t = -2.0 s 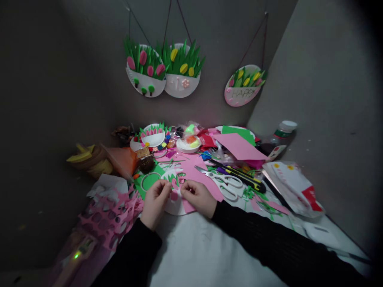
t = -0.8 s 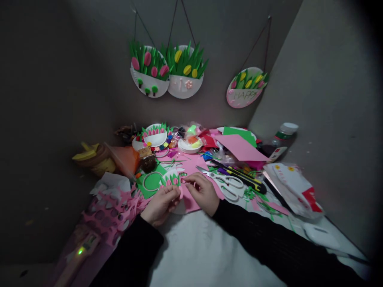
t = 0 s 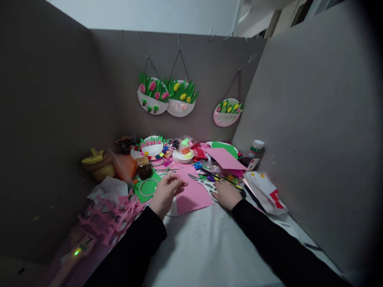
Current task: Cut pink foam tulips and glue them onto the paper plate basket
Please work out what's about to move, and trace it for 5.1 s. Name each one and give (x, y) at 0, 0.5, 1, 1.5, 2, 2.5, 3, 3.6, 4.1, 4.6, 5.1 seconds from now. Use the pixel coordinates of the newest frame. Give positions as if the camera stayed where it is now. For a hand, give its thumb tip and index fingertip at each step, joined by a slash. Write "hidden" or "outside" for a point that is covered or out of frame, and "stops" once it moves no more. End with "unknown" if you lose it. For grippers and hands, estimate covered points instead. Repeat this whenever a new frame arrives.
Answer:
small pink foam tulip piece: (185, 183) (191, 173) (195, 173) (195, 174) (194, 174) (194, 173) (194, 174) (193, 172) stops
left hand: (185, 179)/(180, 181) (192, 169)/(188, 170) (196, 171)/(191, 172) (195, 172)/(191, 174) (194, 172)/(191, 175) (193, 172)/(191, 175) stops
right hand: (214, 192)/(216, 188) (205, 202)/(206, 201) (202, 209)/(201, 205) (201, 211)/(201, 206) (201, 210)/(201, 206) (202, 210)/(202, 207) (202, 211)/(203, 207) (204, 213)/(204, 207) (206, 215)/(205, 207) stops

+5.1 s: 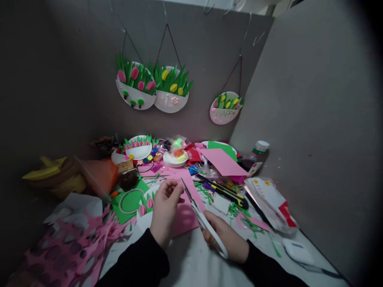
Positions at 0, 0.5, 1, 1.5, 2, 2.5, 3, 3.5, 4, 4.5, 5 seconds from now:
white-handled scissors: (199, 214) (199, 214) (199, 214) (200, 214) (200, 214) (199, 214) (209, 208) (209, 198) stops
small pink foam tulip piece: (182, 186) (182, 186) (181, 186) (181, 186) (181, 185) (183, 185) (182, 187) (176, 199) (168, 212) (169, 203) (164, 204)
left hand: (183, 184)/(180, 186) (182, 185)/(182, 194) (182, 184)/(183, 193) (182, 183)/(182, 192) (181, 183)/(181, 192) (182, 185)/(183, 194) (183, 184)/(182, 193) (181, 197)/(184, 198) (162, 220)/(171, 216) (167, 204)/(167, 210) (166, 201)/(163, 204)
right hand: (205, 240)/(205, 230) (203, 242)/(204, 231) (202, 240)/(203, 230) (201, 240)/(204, 231) (201, 240)/(205, 231) (199, 238)/(202, 231) (205, 222)/(210, 219) (214, 207)/(213, 200) (166, 222)/(172, 221) (171, 203)/(175, 207) (181, 202)/(181, 203)

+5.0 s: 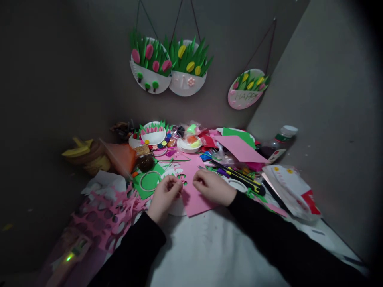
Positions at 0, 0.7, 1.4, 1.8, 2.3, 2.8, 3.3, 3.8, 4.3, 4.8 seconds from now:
white-handled scissors: (227, 182) (224, 184) (198, 200) (197, 205) (196, 205) (196, 205) (197, 205) (197, 205) (197, 206) (194, 213)
small pink foam tulip piece: (181, 183) (174, 175) (179, 177) (177, 181) (176, 181) (176, 182) (176, 181) (176, 181) (174, 182) (166, 184)
left hand: (183, 181)/(180, 183) (173, 175)/(169, 172) (178, 178)/(178, 178) (179, 179)/(177, 182) (178, 179)/(174, 183) (177, 180)/(174, 184) (177, 179)/(174, 184) (177, 180)/(174, 183) (176, 179)/(170, 179) (167, 182)/(159, 178)
right hand: (196, 183)/(196, 184) (227, 187)/(231, 187) (215, 229)/(209, 213) (213, 233)/(207, 218) (212, 233)/(206, 218) (212, 232)/(206, 218) (212, 232)/(206, 218) (213, 232)/(207, 218) (212, 233)/(207, 219) (207, 240)/(202, 223)

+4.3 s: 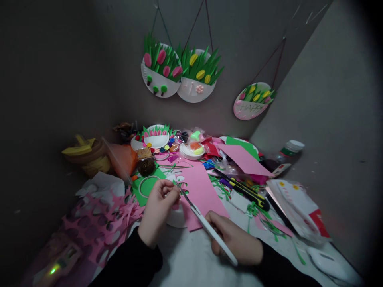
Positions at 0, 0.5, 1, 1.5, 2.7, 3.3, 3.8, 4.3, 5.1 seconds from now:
white-handled scissors: (202, 218) (197, 226) (197, 227) (196, 227) (218, 195) (225, 192) stops
small pink foam tulip piece: (178, 191) (170, 192) (165, 192) (162, 193) (160, 188) (177, 199) (174, 200) (179, 194) (180, 193)
left hand: (180, 187)/(173, 187) (170, 190)/(162, 184) (166, 191)/(157, 185) (163, 191)/(155, 186) (163, 186)/(156, 182) (177, 200)/(179, 197) (173, 199)/(172, 199) (177, 203)/(178, 197) (177, 202)/(179, 203)
right hand: (216, 251)/(211, 234) (210, 259)/(205, 238) (209, 258)/(204, 239) (209, 259)/(204, 242) (218, 206)/(222, 202) (203, 206)/(200, 201) (184, 190)/(186, 187) stops

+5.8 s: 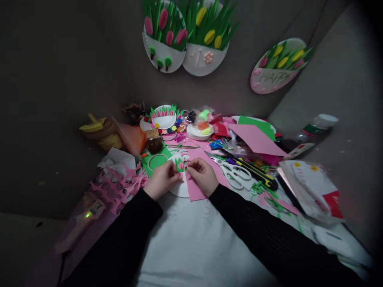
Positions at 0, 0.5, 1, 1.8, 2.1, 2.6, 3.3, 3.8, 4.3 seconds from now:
left hand: (181, 176)/(176, 173) (183, 175)/(180, 173) (183, 174)/(179, 171) (183, 177)/(178, 173) (184, 175)/(180, 172) (186, 173)/(182, 181) stops
right hand: (186, 167)/(189, 166) (183, 172)/(184, 168) (181, 174)/(184, 167) (181, 177)/(184, 168) (181, 173)/(185, 165) (183, 168)/(191, 163) stops

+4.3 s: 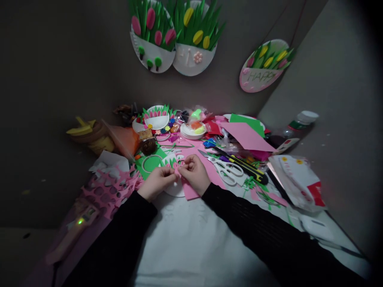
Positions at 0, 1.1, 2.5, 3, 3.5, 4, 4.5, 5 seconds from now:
small pink foam tulip piece: (177, 171) (179, 174) (184, 165) (181, 167) (175, 168) (178, 171) stops
left hand: (180, 176)/(176, 182) (179, 178)/(179, 182) (176, 178)/(175, 172) (175, 174)/(175, 177) (175, 172)/(174, 166) (181, 177)/(177, 181) stops
right hand: (179, 168)/(186, 163) (180, 169)/(187, 162) (186, 161)/(194, 158) (182, 165)/(190, 160) (178, 170)/(183, 165) (180, 166)/(187, 163) stops

